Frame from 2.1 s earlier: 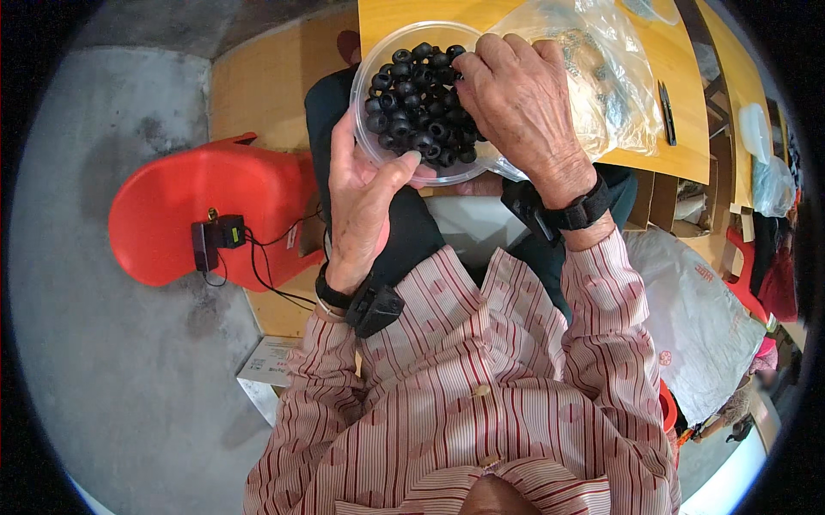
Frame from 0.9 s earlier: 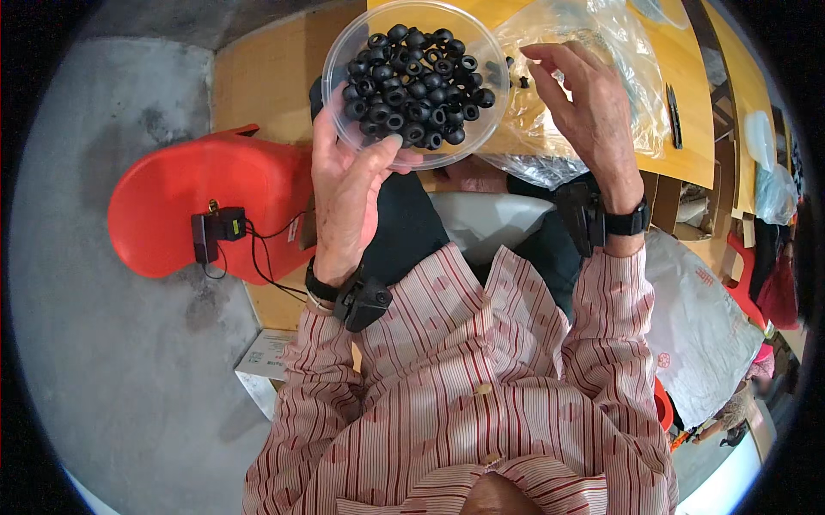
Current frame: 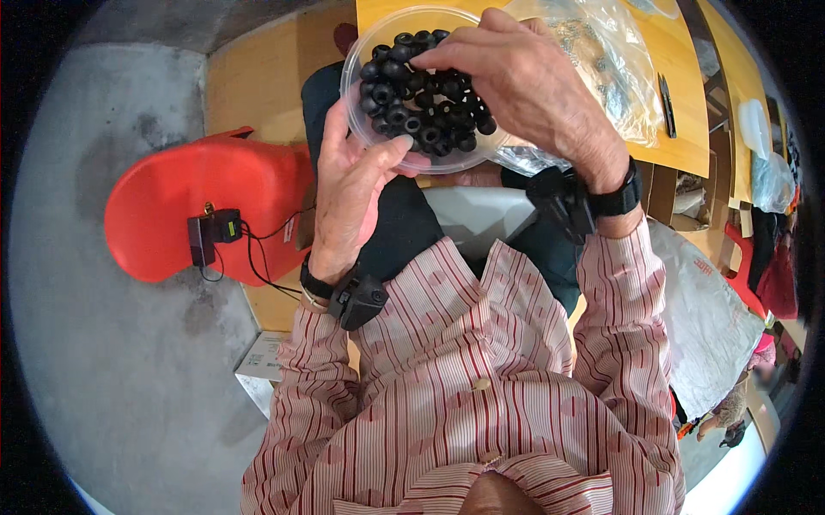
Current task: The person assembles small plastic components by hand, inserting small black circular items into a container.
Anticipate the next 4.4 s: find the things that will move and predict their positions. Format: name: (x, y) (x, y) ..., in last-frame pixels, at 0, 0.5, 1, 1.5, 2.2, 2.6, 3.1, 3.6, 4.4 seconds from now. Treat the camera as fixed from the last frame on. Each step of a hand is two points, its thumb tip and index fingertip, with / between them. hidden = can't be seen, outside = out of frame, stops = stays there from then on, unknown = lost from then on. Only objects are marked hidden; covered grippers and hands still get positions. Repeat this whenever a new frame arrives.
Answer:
clear plastic bowl of black beads: (428, 89) (424, 88) (426, 89) (419, 91) (430, 94) (425, 96) (376, 85) (383, 87) (722, 97)
left hand: (403, 141)/(372, 87) (394, 142)/(363, 89) (400, 144)/(369, 92) (390, 144)/(365, 91) (401, 143)/(368, 89) (396, 144)/(370, 89) (351, 137)/(326, 92) (352, 148)/(328, 92) (709, 122)/outside
right hand: (477, 73)/(431, 60) (518, 159)/(508, 134) (488, 139)/(462, 117) (520, 66)/(482, 64) (487, 128)/(488, 121) (481, 130)/(485, 124) (521, 65)/(524, 54) (494, 84)/(510, 84) (724, 215)/(729, 232)

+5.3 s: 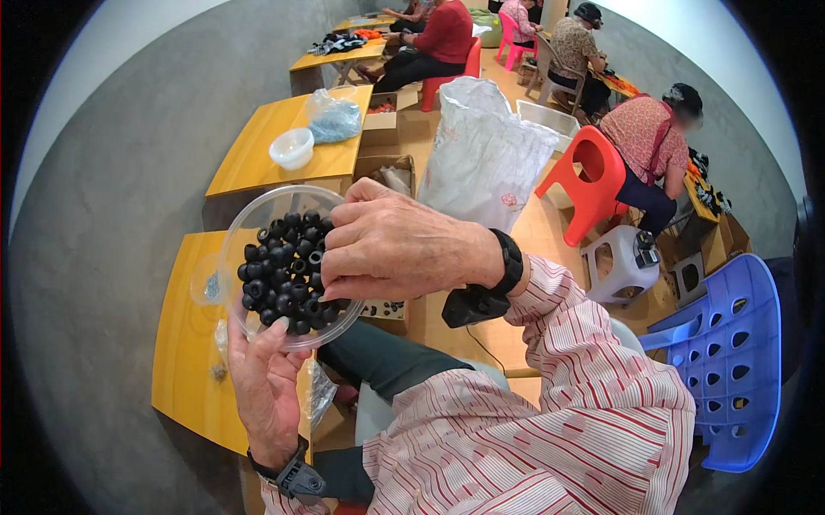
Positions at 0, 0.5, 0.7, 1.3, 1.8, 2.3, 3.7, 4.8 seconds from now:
clear plastic bowl of black beads: (293, 267) (246, 336) (254, 398) (272, 423) (288, 439) (307, 460) (312, 467) (295, 490)
left hand: (277, 325)/(253, 281) (253, 386)/(222, 361) (270, 439)/(234, 419) (288, 459)/(253, 443) (305, 468)/(276, 456) (323, 487)/(295, 477) (322, 493)/(298, 484) outside/(293, 510)
right hand: (335, 299)/(352, 282) (291, 286)/(287, 277) (295, 350)/(289, 345) (307, 399)/(301, 401) (318, 420)/(317, 416) (341, 438)/(340, 433) (346, 446)/(339, 444) (292, 415)/(287, 411)

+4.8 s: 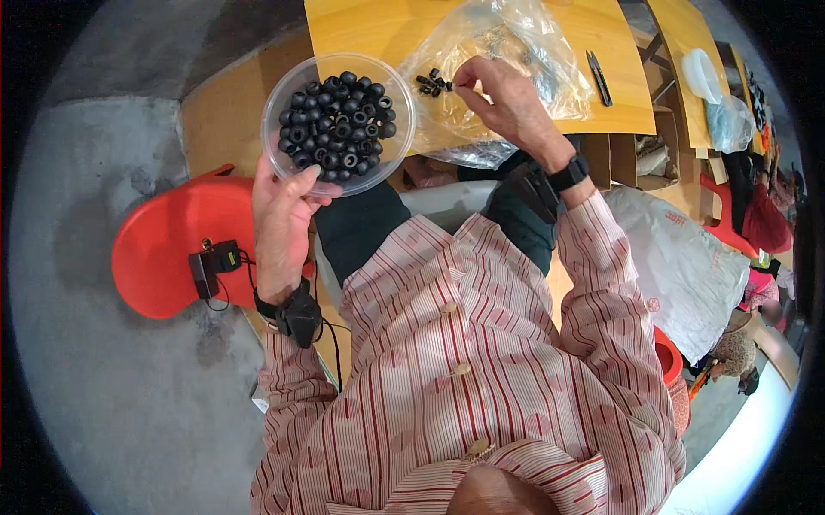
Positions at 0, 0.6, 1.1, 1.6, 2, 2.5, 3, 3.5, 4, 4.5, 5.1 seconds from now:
clear plastic bowl of black beads: (338, 125) (357, 112) (375, 114) (390, 122) (401, 121) (399, 122) (400, 124) (410, 130) stops
left hand: (310, 171)/(291, 131) (329, 166)/(302, 119) (346, 165)/(320, 114) (358, 172)/(338, 117) (373, 170)/(348, 116) (369, 172)/(346, 118) (367, 170)/(343, 115) (377, 175)/(352, 118) (391, 174)/(363, 118) (404, 182)/(361, 124) (396, 184)/(354, 125)
right hand: (463, 89)/(465, 81) (442, 93)/(440, 83) (418, 194)/(415, 159) (449, 169)/(444, 116) (433, 229)/(428, 173) (453, 184)/(436, 131) (441, 242)/(432, 184) (432, 195)/(438, 168) (436, 163)/(438, 157) (438, 159)/(436, 155) (430, 163)/(424, 149)

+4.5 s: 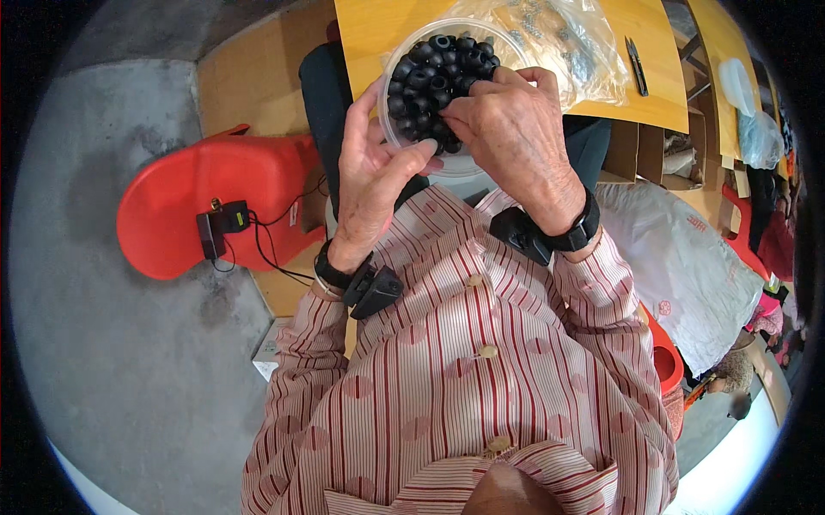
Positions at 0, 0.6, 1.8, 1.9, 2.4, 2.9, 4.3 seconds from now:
clear plastic bowl of black beads: (449, 93) (442, 91) (368, 92) (362, 91) (373, 89) (376, 89) (426, 93)
small black plastic sleeve: hidden hidden (510, 57) (501, 61) (495, 53) (490, 54) hidden
left hand: (428, 146)/(386, 83) (420, 146)/(379, 84) (348, 141)/(324, 101) (340, 139)/(319, 104) (352, 137)/(326, 97) (351, 137)/(324, 95) (413, 150)/(374, 97)
right hand: (465, 126)/(463, 121) (457, 130)/(451, 114) (517, 66)/(524, 59) (507, 68)/(515, 62) (502, 59)/(505, 49) (497, 60)/(499, 46) (450, 128)/(451, 127)

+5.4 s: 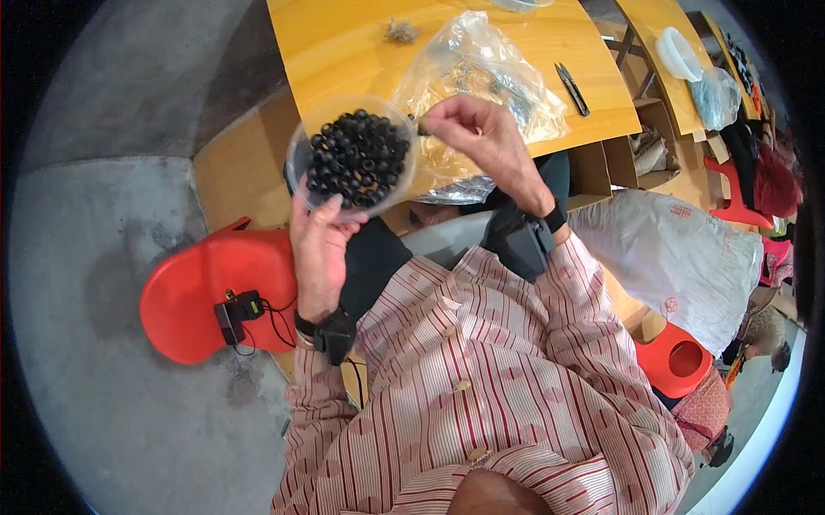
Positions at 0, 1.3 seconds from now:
clear plastic bowl of black beads: (353, 157) (350, 42)
left hand: (336, 202)/(321, 170) (349, 68)/(342, 63)
right hand: (430, 124)/(429, 123) (439, 158)/(445, 156)

